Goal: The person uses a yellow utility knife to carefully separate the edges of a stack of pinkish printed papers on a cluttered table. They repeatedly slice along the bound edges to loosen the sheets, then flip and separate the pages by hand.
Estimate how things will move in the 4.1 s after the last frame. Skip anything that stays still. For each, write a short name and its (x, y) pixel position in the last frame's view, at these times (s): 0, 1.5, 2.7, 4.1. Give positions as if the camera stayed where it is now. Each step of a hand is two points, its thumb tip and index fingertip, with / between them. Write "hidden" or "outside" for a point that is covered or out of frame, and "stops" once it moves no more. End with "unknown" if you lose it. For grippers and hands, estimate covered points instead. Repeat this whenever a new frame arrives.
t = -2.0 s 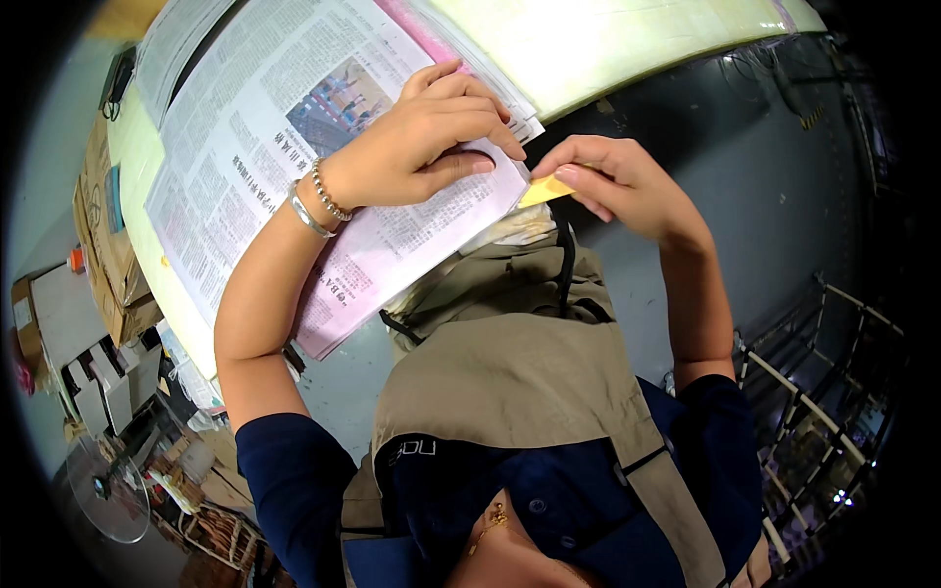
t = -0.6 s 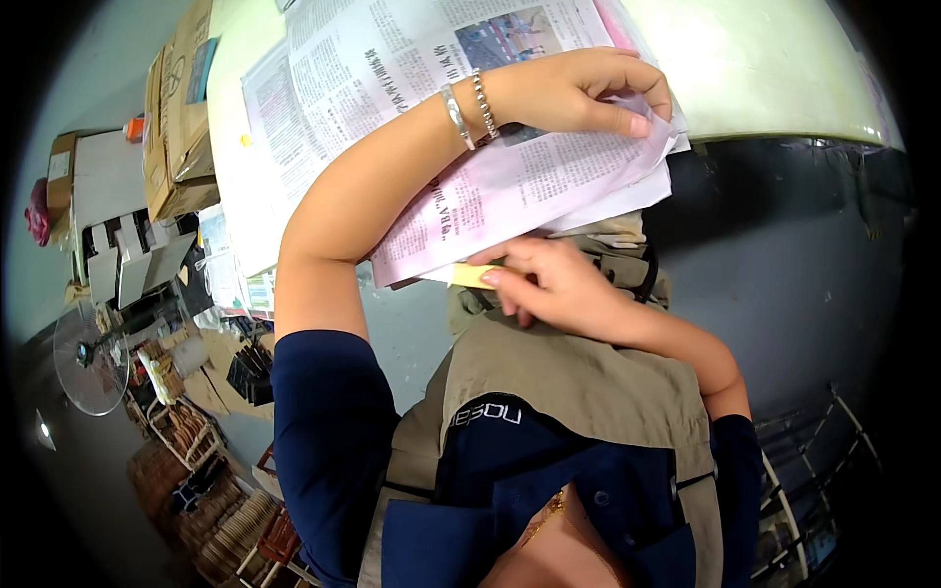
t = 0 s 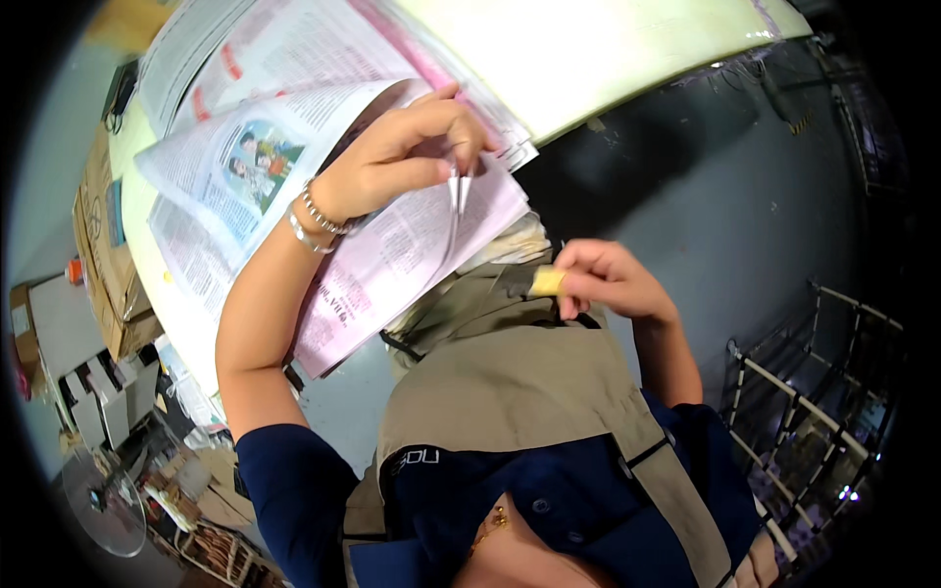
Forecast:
yellow utility knife: (545, 281) (586, 200) (559, 245) (577, 192)
bunch of pinkish newspaper sheets: (335, 206) (333, 193) (321, 176) (317, 165)
left hand: (445, 178)/(454, 167) (435, 201)/(455, 195) (433, 193)/(457, 198) (459, 210)/(487, 211)
right hand: (563, 280)/(554, 285) (573, 206)/(572, 195) (514, 229)/(525, 223) (595, 180)/(586, 174)

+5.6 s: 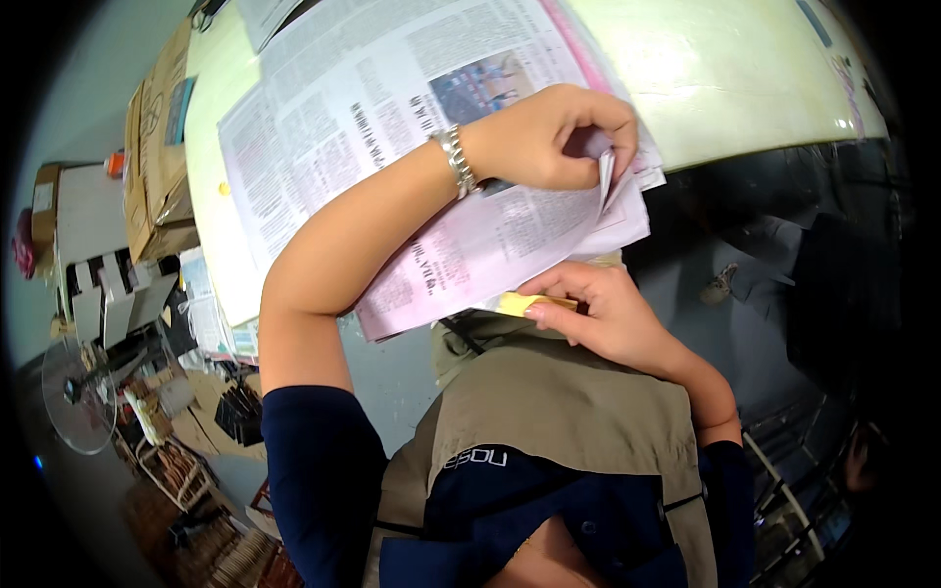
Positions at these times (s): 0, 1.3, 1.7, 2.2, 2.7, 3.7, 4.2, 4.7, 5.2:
yellow utility knife: (516, 304) (670, 271) (670, 269) (672, 267) (667, 266) (666, 261) (683, 241) (670, 221) (672, 224)
bunch of pinkish newspaper sheets: (426, 154) (464, 131) (462, 131) (463, 125) (469, 126) (471, 127) (459, 126) (442, 136) (452, 137)
left hand: (594, 175)/(601, 175) (564, 205)/(634, 191) (555, 194)/(628, 200) (553, 208)/(630, 193) (554, 196)/(598, 191) (558, 181)/(582, 196) (566, 193)/(593, 207) (575, 192)/(609, 207) (572, 195)/(612, 207)
right hand: (534, 312)/(527, 298) (684, 282)/(673, 267) (686, 282)/(675, 261) (686, 281)/(674, 262) (683, 281)/(671, 262) (681, 274)/(668, 255) (701, 243)/(684, 233) (688, 208)/(677, 213) (684, 211)/(669, 215)

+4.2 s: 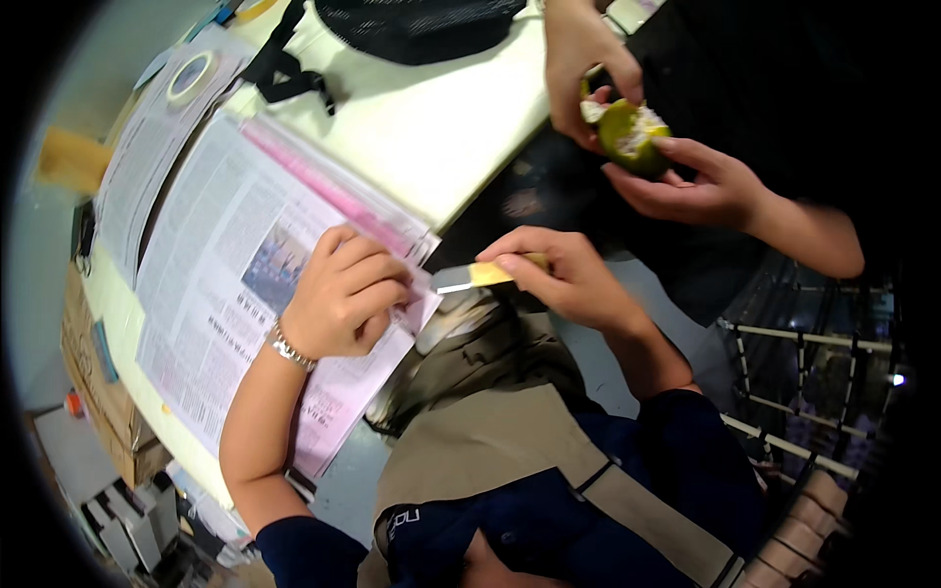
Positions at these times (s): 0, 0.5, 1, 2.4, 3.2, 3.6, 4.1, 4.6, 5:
yellow utility knife: (487, 272) (471, 260) (476, 261) (495, 261) (406, 377) (351, 461) (523, 301) (482, 297) (492, 275)
bunch of pinkish newspaper sheets: (268, 301) (267, 310) (273, 307) (273, 312) (274, 329) (272, 335) (275, 319) (273, 304) (270, 302)
left hand: (374, 297)/(395, 296) (380, 291)/(409, 287) (379, 295)/(412, 285) (373, 300)/(402, 284) (373, 275)/(396, 269) (374, 251)/(392, 242) (370, 287)/(366, 293) (368, 305)/(380, 296) (366, 320)/(372, 297)
right hand: (503, 263)/(487, 263) (476, 241)/(476, 248) (476, 244)/(470, 254) (509, 240)/(497, 250) (416, 370)/(405, 367) (358, 465)/(345, 452) (520, 293)/(501, 303) (493, 298)/(464, 311) (499, 276)/(476, 283)

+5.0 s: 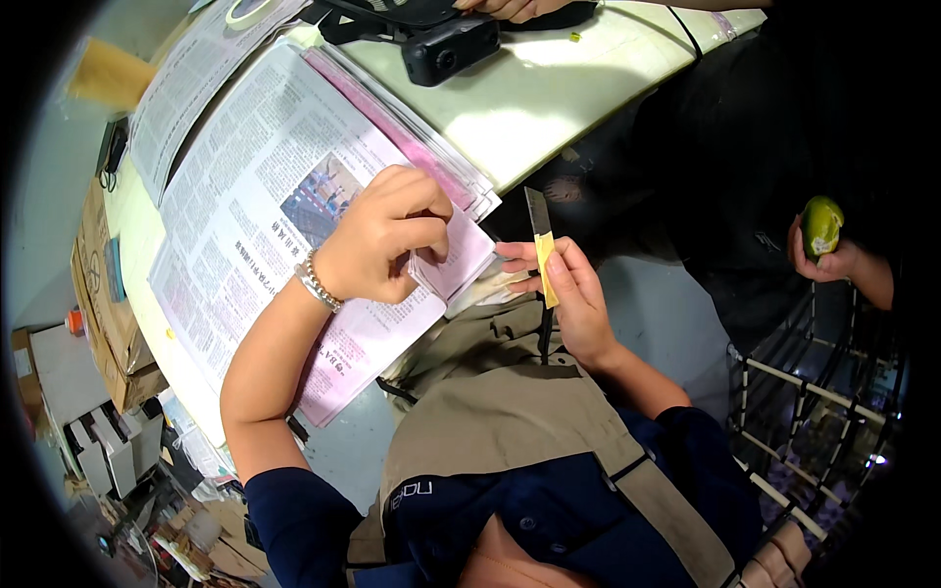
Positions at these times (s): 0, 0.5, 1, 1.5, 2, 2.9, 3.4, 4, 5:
yellow utility knife: (544, 250) (546, 255) (545, 250) (523, 202) (509, 199) (495, 194) (500, 187) (514, 196) (505, 196)
bunch of pinkish newspaper sheets: (306, 238) (305, 236) (305, 232) (297, 232) (291, 225) (297, 209) (293, 216) stops
left hand: (407, 273)/(417, 251) (413, 265)/(421, 256) (412, 260)/(422, 256) (419, 265)/(424, 256) (418, 251)/(437, 240) (407, 253)/(414, 240) (408, 252)/(417, 239) (416, 248)/(423, 238) (420, 251)/(430, 238)
right hand: (552, 252)/(525, 256) (554, 261)/(525, 260) (550, 260)/(525, 241) (485, 250)/(486, 246) (466, 239)/(476, 242) (450, 231)/(464, 204) (451, 234)/(461, 236) (466, 239)/(488, 249) (486, 219)/(473, 225)

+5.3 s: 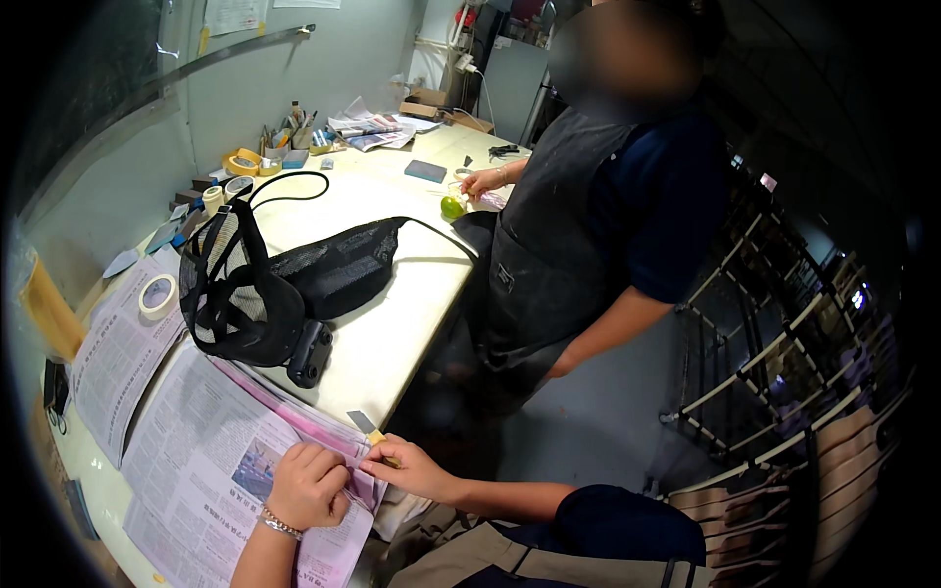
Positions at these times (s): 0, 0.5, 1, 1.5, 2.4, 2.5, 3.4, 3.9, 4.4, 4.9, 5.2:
yellow utility knife: (375, 437) (374, 438) (377, 435) (415, 430) (391, 451) (391, 451) (367, 542) outside outside outside outside
bunch of pinkish newspaper sheets: (240, 485) (240, 484) (243, 485) (254, 492) (257, 492) (257, 493) (261, 515) (257, 526) (252, 528) stops
left hand: (338, 488)/(338, 480) (342, 490)/(345, 480) (344, 491)/(348, 479) (339, 490)/(348, 468) (336, 488)/(354, 471) (336, 488)/(353, 470) (333, 465)/(317, 465) (292, 441)/(298, 442) (285, 433)/(296, 438) (289, 430)/(291, 435) (253, 421)/(271, 430)
right hand: (364, 467)/(363, 464) (363, 468)/(361, 466) (370, 457)/(361, 450) (431, 424)/(419, 417) (391, 440)/(389, 442) (392, 441)/(390, 443) (375, 539)/(367, 537) outside outside outside outside

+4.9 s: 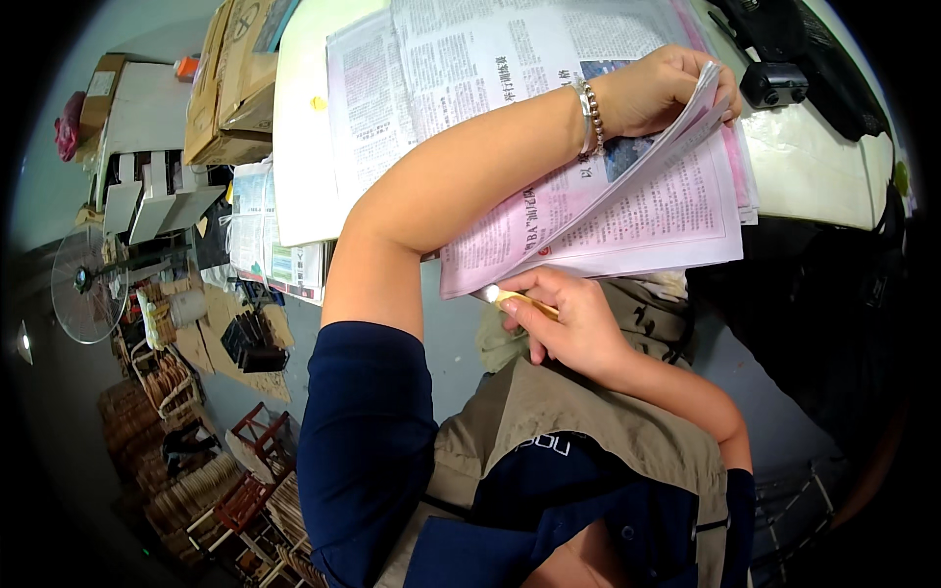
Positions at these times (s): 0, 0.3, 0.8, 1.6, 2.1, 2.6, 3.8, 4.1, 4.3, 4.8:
yellow utility knife: (509, 297) (505, 337) (536, 284) (540, 293) (754, 271) (760, 239) (754, 252) (753, 243) (752, 245) (783, 260)
bunch of pinkish newspaper sheets: (532, 129) (532, 126) (534, 126) (523, 122) (562, 128) (572, 119) (592, 105) (589, 97) (600, 98) (604, 107)
left hand: (720, 109)/(718, 115) (700, 53)/(702, 84) (720, 85)/(718, 96) (608, 32)/(655, 27) (618, 17)/(649, 29) (703, 132)/(690, 136) (677, 162)/(693, 181) (674, 184)/(692, 194) (674, 184)/(698, 197) (741, 189)/(699, 162)
right hand: (509, 307)/(501, 300) (508, 344)/(499, 336) (546, 298)/(531, 270) (555, 309)/(536, 275) (755, 276)/(736, 261) (704, 237)/(710, 257) (703, 249)/(711, 260) (699, 244)/(711, 259) (723, 248)/(712, 250) (742, 262)/(748, 236)

